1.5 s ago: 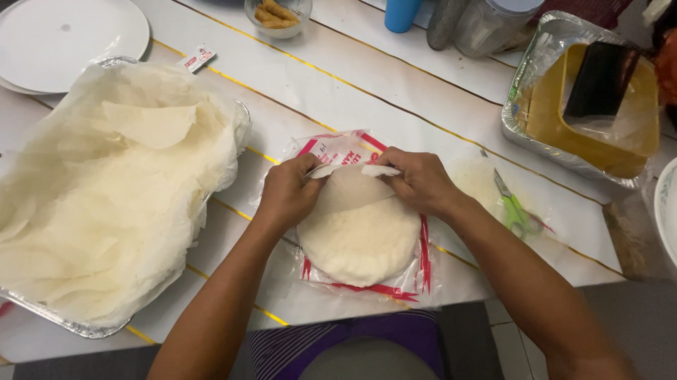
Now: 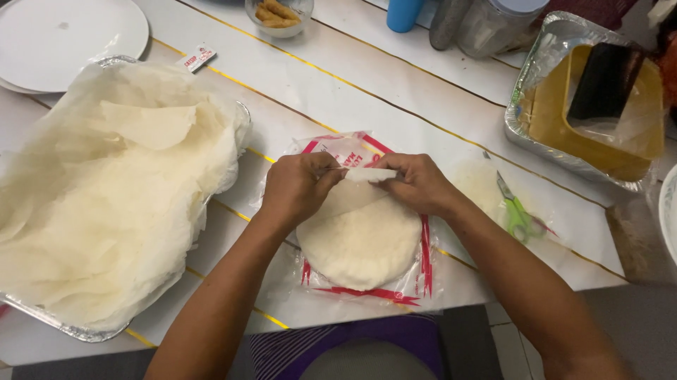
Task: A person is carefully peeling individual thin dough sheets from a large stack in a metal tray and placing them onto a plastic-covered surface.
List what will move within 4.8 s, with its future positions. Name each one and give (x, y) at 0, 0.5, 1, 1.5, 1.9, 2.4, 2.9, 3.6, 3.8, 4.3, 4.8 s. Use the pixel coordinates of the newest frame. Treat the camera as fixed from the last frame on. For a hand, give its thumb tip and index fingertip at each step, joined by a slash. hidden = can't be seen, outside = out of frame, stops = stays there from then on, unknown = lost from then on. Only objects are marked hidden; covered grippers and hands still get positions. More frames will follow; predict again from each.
thin translucent round dough sheet: (350, 192) (347, 190) (345, 188) (348, 191) (345, 188) (343, 189) (338, 186) (336, 186) (337, 183) (341, 183) (346, 184)
left hand: (336, 172)/(338, 170) (329, 166)/(330, 166) (327, 163)/(325, 159) (333, 169)/(333, 165) (329, 166)/(329, 162) (326, 163)/(327, 163) (327, 168)/(318, 152) (317, 182)/(317, 180) (332, 195)/(322, 167) (336, 165)/(328, 158) (342, 168)/(332, 147)
right hand: (372, 182)/(367, 178) (371, 172)/(366, 171) (369, 170)/(364, 168) (375, 177)/(368, 170) (370, 170)/(361, 168) (369, 165)/(362, 164) (353, 166)/(348, 155) (350, 166)/(343, 164) (349, 162)/(342, 161) (347, 149)/(347, 153) (349, 146)/(350, 152)

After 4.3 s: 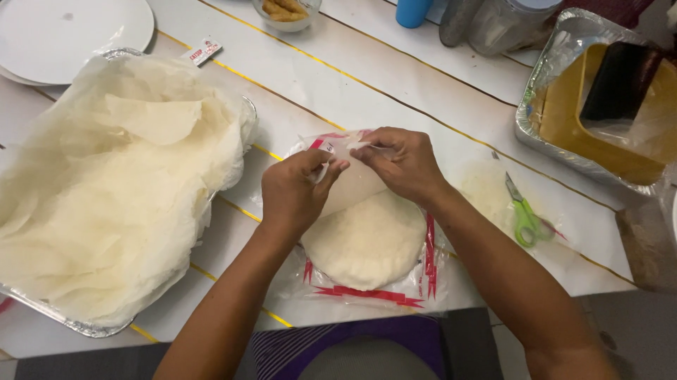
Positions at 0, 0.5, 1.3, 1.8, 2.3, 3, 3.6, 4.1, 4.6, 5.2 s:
thin translucent round dough sheet: (347, 183) (352, 183) (350, 176) (346, 169) (342, 165) (337, 162) (328, 156) (317, 156) (317, 146) (311, 140)
left hand: (342, 163)/(334, 156) (348, 167)/(338, 145) (336, 141)/(337, 145) (333, 129)/(334, 134) (328, 124)/(329, 128) (320, 120)/(324, 121) (301, 115)/(306, 117) (281, 123)/(285, 129) (286, 106)/(288, 111) (279, 99)/(281, 105)
right hand: (354, 148)/(354, 152) (356, 144)/(357, 151) (348, 245)/(350, 232) stops

